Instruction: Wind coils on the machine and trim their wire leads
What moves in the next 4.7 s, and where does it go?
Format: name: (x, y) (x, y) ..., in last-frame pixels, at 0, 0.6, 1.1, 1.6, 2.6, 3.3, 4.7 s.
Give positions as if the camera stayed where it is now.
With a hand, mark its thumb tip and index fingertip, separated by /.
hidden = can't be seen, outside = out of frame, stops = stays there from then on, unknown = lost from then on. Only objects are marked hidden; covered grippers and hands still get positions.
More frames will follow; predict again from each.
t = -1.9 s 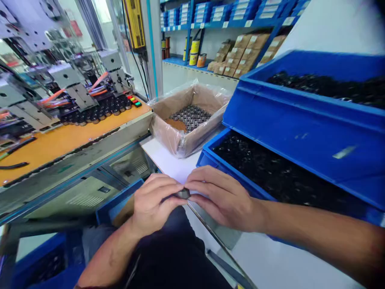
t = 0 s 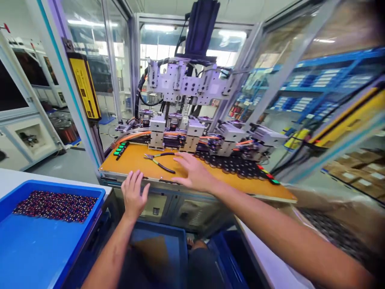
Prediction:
black-handled wire cutters: (159, 161) (156, 160) (158, 119) (180, 83) (158, 94) (159, 95) (192, 96)
left hand: (147, 184)/(143, 173) (146, 163)/(148, 163) (159, 107)/(166, 126) (162, 127)/(160, 135) (148, 157)/(145, 152) (148, 160)/(147, 152) (146, 159)/(146, 158)
right hand: (171, 181)/(172, 161) (165, 168)/(159, 162) (167, 114)/(156, 131) (188, 76)/(174, 99) (154, 98)/(154, 96) (155, 99)/(155, 98) (184, 100)/(188, 102)

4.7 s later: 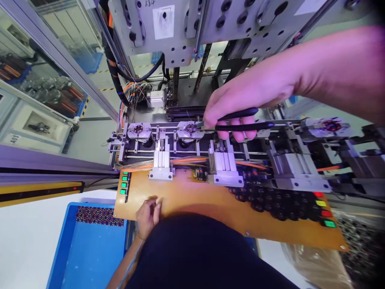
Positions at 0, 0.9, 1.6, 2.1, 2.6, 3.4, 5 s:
black-handled wire cutters: (226, 124) (337, 111) (343, 114) outside outside outside (199, 201)
left hand: (157, 204)/(157, 202) (154, 203)/(157, 205) (158, 201)/(151, 195) (160, 201)/(151, 194) (162, 201)/(150, 193) (162, 201)/(156, 196) (139, 140)/(138, 132)
right hand: (205, 125)/(214, 137) (297, 113)/(326, 127) (302, 116)/(303, 92) outside outside outside/(376, 210) unknown

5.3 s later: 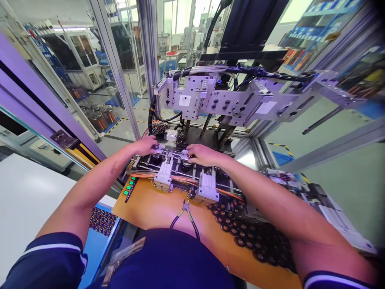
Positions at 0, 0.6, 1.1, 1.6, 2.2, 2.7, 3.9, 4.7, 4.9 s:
copper-wound stator coil: (156, 148) (146, 202) (149, 203) stops
copper-wound stator coil: (188, 153) (169, 216) (157, 207) stops
copper-wound stator coil: (233, 163) (233, 163) (233, 163) (233, 161) (217, 162) (152, 201) stops
copper-wound stator coil: (284, 177) (284, 177) (281, 175) (278, 173) (298, 186) (162, 206) (160, 202) stops
black unwound stator core: hidden hidden hidden hidden hidden hidden (191, 237) (165, 152) (157, 143)
left hand: (156, 152)/(157, 147) (149, 205)/(149, 208) (167, 193)/(168, 187) (232, 171)/(233, 165) (221, 182)/(220, 177) (152, 214)/(152, 210) (192, 242)/(197, 228) (143, 202)/(142, 195) (145, 202)/(143, 195)
right hand: (185, 160)/(184, 156) (170, 218)/(171, 221) (262, 191)/(254, 182) (282, 182)/(281, 176) (300, 194)/(294, 192) (159, 220)/(158, 217) (192, 246)/(190, 246) (167, 155)/(165, 158) (158, 147)/(156, 149)

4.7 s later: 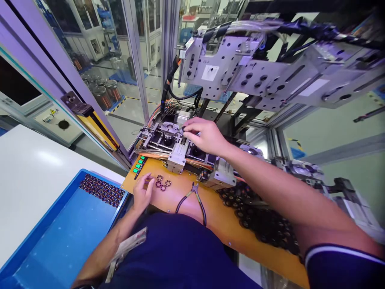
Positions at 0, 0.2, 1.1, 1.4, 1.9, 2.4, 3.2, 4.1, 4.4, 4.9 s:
black unwound stator core: (182, 130) (171, 120) (170, 126) stops
black unwound stator core: hidden hidden hidden hidden hidden hidden (199, 198) (207, 134) stops
left hand: (153, 180)/(152, 174) (154, 181)/(152, 174) (155, 181)/(154, 175) (152, 179)/(151, 173) (176, 137)/(175, 125) (177, 138)/(171, 119) (200, 203)/(206, 192) (156, 177)/(152, 168) stops
right hand: (185, 133)/(182, 136) (172, 125)/(170, 127) (176, 130)/(169, 132) (189, 132)/(174, 125) (266, 218)/(275, 202) (230, 202)/(231, 200) (205, 201)/(201, 200) (213, 136)/(208, 139) unknown

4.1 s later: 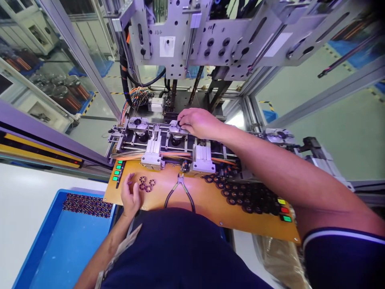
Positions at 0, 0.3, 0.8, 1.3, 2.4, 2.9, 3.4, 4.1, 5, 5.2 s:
black unwound stator core: hidden hidden hidden hidden (235, 195) (197, 212) (236, 123) (225, 125) stops
left hand: (136, 183)/(131, 174) (136, 183)/(131, 173) (137, 182)/(132, 174) (155, 164)/(151, 146) (193, 208)/(194, 194) (200, 223)/(204, 206) (147, 193)/(142, 182) (144, 197)/(140, 187) (153, 201)/(152, 192) (151, 204)/(150, 195)

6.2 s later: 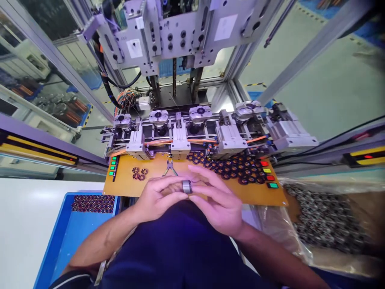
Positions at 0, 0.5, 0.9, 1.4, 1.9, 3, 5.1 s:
copper-wound stator coil: (136, 176) (136, 176) (136, 176) (136, 176) (134, 174) (121, 174) (138, 211)
black unwound stator core: (187, 187) (237, 111) (254, 96) (251, 99) (251, 98) (248, 101) hidden
left hand: (188, 194)/(192, 179) (135, 179)/(131, 170) (134, 180)/(127, 170) (138, 176)/(129, 166) (139, 176)/(129, 167) (124, 175)/(118, 167) (144, 206)/(127, 204)
right hand: (190, 194)/(186, 189) (240, 116)/(235, 119) (256, 98)/(248, 102) (257, 100)/(248, 103) (257, 100)/(247, 104) (259, 111)/(242, 107) unknown

